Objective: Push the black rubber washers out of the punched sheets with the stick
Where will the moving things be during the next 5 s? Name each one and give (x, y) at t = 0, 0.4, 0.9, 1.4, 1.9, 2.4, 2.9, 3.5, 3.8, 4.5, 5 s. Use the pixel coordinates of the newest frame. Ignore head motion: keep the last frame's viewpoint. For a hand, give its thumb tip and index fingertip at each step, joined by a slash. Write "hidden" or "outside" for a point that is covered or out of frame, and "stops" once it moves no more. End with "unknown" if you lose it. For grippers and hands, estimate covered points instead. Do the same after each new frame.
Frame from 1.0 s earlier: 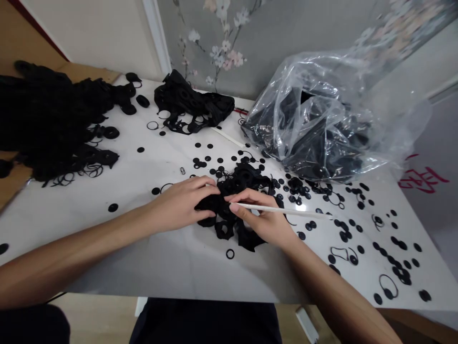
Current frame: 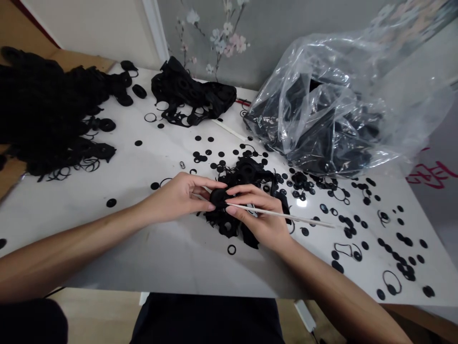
white stick: (283, 216) (277, 245) (319, 230) (297, 210) (287, 213) (279, 247) (282, 253) (254, 258) (231, 241) (237, 254) (285, 221)
black punched rubber sheet: (238, 203) (238, 199) (235, 205) (235, 204) (235, 203) (233, 201) (232, 197) (230, 202) (230, 199) (235, 191) (232, 203)
left hand: (217, 207)/(229, 187) (223, 209)/(230, 192) (201, 209)/(219, 204) (222, 195)/(217, 198) (222, 191)/(219, 195) (224, 193)/(220, 196) (223, 193)/(219, 198) (224, 200)/(221, 203) (224, 200)/(221, 203) (224, 201)/(221, 206) (194, 182)/(191, 186)
right hand: (229, 209)/(226, 203) (229, 212)/(221, 208) (261, 185)/(261, 182) (241, 195)/(239, 192) (231, 205)/(228, 200) (228, 213)/(223, 209) (226, 218)/(222, 213) (238, 209)/(226, 201) (227, 213)/(237, 220) (238, 215)/(237, 228) (277, 186)/(296, 191)

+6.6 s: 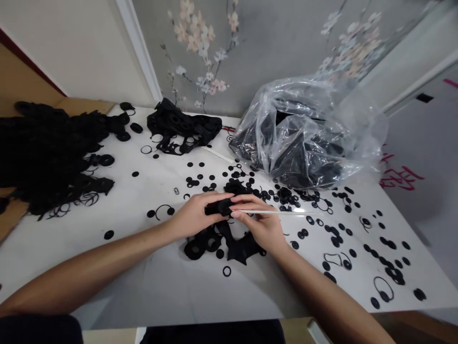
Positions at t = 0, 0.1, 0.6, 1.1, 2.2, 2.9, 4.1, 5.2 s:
white stick: (273, 212) (271, 213) (274, 251) (308, 205) (273, 207) (271, 208) (334, 203) (283, 198)
black punched rubber sheet: (223, 227) (222, 228) (222, 231) (226, 222) (226, 226) (226, 227) (235, 222) (234, 222)
left hand: (228, 215)/(236, 196) (228, 215)/(236, 196) (229, 218)/(234, 202) (215, 191)/(215, 175) (220, 220)/(228, 206) (221, 221)/(227, 206) (210, 204)/(224, 192) (236, 208)/(238, 199)
right hand: (233, 213)/(230, 209) (233, 214)/(230, 209) (230, 223)/(222, 217) (261, 196)/(258, 196) (231, 215)/(231, 213) (230, 214)/(229, 213) (276, 202)/(274, 204) (246, 202)/(243, 201)

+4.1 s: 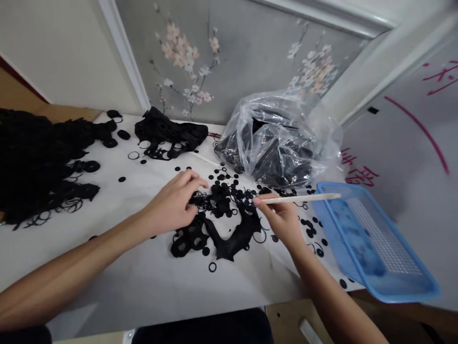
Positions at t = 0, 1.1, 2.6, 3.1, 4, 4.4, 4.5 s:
white stick: (301, 198) (262, 197) (295, 204) (286, 206) (285, 207) (302, 234) (314, 219)
left hand: (196, 205)/(209, 193) (222, 208)/(224, 201) (232, 191)/(230, 198) (232, 206)/(235, 189) (235, 208)/(237, 193) (236, 222)/(239, 208) (233, 221)/(237, 206)
right hand: (255, 200)/(254, 203) (230, 202)/(228, 202) (254, 195)/(250, 195) (244, 202)/(242, 200) (242, 205)/(239, 205) (254, 203)/(251, 200) (268, 193)/(266, 190)

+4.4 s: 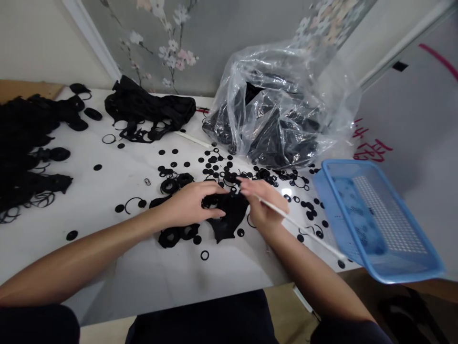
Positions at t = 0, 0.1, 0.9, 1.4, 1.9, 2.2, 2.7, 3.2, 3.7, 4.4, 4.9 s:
white stick: (299, 226) (315, 207) (260, 187) (262, 188) (263, 193) (272, 200) (268, 241) (271, 237) (257, 224) (274, 201) (276, 204)
black punched rubber sheet: (210, 210) (210, 210) (194, 215) (195, 211) (194, 211) (195, 213) (199, 214) (199, 217) (203, 213) (203, 212) (203, 208)
black rubber washer: hidden hidden hidden hidden hidden hidden hidden hidden hidden (212, 195) (178, 199)
left hand: (226, 212)/(229, 195) (222, 210)/(227, 193) (211, 173)/(202, 184) (212, 187)/(209, 191) (206, 184)/(203, 185) (214, 201)/(207, 188) (214, 206)/(206, 198) (214, 211)/(208, 202) (208, 213)/(201, 196) (205, 200)/(214, 198) (175, 224)/(186, 227)
right hand: (245, 191)/(240, 189) (262, 179)/(258, 175) (230, 197)/(225, 199) (236, 186)/(229, 190) (233, 191)/(228, 194) (227, 196)/(224, 196) (224, 210)/(214, 205) (225, 213)/(218, 211) (224, 204)/(215, 203) (234, 197)/(230, 196) (229, 200)/(228, 201)

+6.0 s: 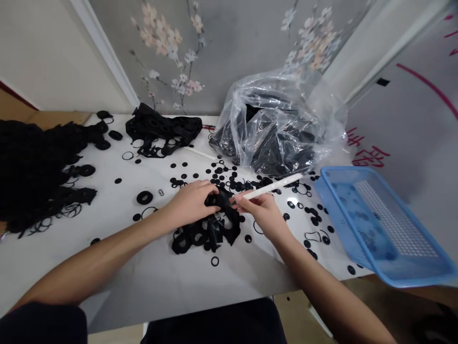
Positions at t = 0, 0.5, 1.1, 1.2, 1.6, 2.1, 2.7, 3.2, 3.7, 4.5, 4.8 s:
white stick: (270, 187) (265, 187) (261, 205) (261, 215) (258, 201) (266, 200) (281, 193) (295, 190) (251, 181) (256, 186) (257, 186)
black punched rubber sheet: (212, 220) (212, 222) (214, 224) (214, 225) (216, 221) (208, 215) (208, 213) (208, 214) (201, 223) (203, 223) (205, 223)
black rubber washer: hidden (218, 204) (219, 207) (219, 208) (214, 209) (135, 187) (142, 198) stops
left hand: (218, 205)/(216, 196) (222, 208)/(222, 199) (222, 212)/(220, 204) (222, 213)/(220, 204) (224, 211)/(222, 203) (141, 195)/(136, 176) (204, 208)/(203, 193) (192, 205)/(204, 195) (202, 202)/(199, 185) (203, 202)/(202, 189) (204, 201)/(203, 191)
right hand: (236, 197)/(234, 201) (234, 192)/(230, 195) (229, 201)/(223, 203) (229, 201)/(221, 204) (237, 194)/(230, 198) (232, 201)/(229, 204) (241, 197)/(239, 201) (250, 189)/(249, 192) (212, 190)/(208, 192) (217, 194)/(215, 195) (217, 193)/(215, 195)

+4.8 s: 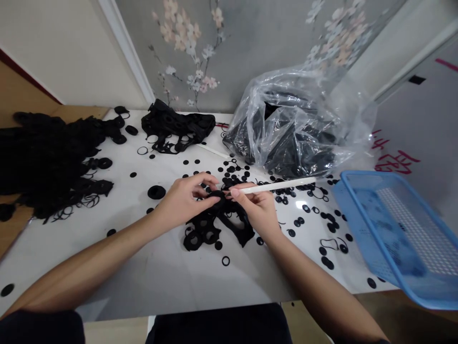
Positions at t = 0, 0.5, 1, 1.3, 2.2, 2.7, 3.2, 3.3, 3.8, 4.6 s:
white stick: (276, 185) (275, 185) (267, 201) (265, 197) (279, 186) (287, 189) (305, 190) (301, 186) (298, 182) (304, 195)
black punched rubber sheet: (218, 220) (217, 220) (216, 219) (218, 218) (217, 219) (220, 214) (225, 212) stops
black rubber washer: (216, 196) (216, 195) (215, 196) (219, 194) (220, 195) (212, 190) (138, 140) (123, 148) (152, 194) (154, 195)
left hand: (219, 198)/(218, 187) (218, 196)/(218, 192) (217, 198)/(218, 193) (216, 195)/(216, 179) (225, 202)/(225, 191) (215, 194)/(211, 185) (132, 140)/(132, 128) (111, 144)/(118, 128) (159, 199)/(164, 186) (218, 200)/(217, 196)
right hand: (233, 191)/(230, 192) (234, 189)/(230, 189) (226, 197)/(222, 196) (230, 188)/(222, 189) (247, 180)/(244, 182) (254, 176)/(253, 178) (267, 173)/(267, 176) (266, 174)/(267, 175) (264, 173)/(264, 175) (255, 185)/(250, 184)

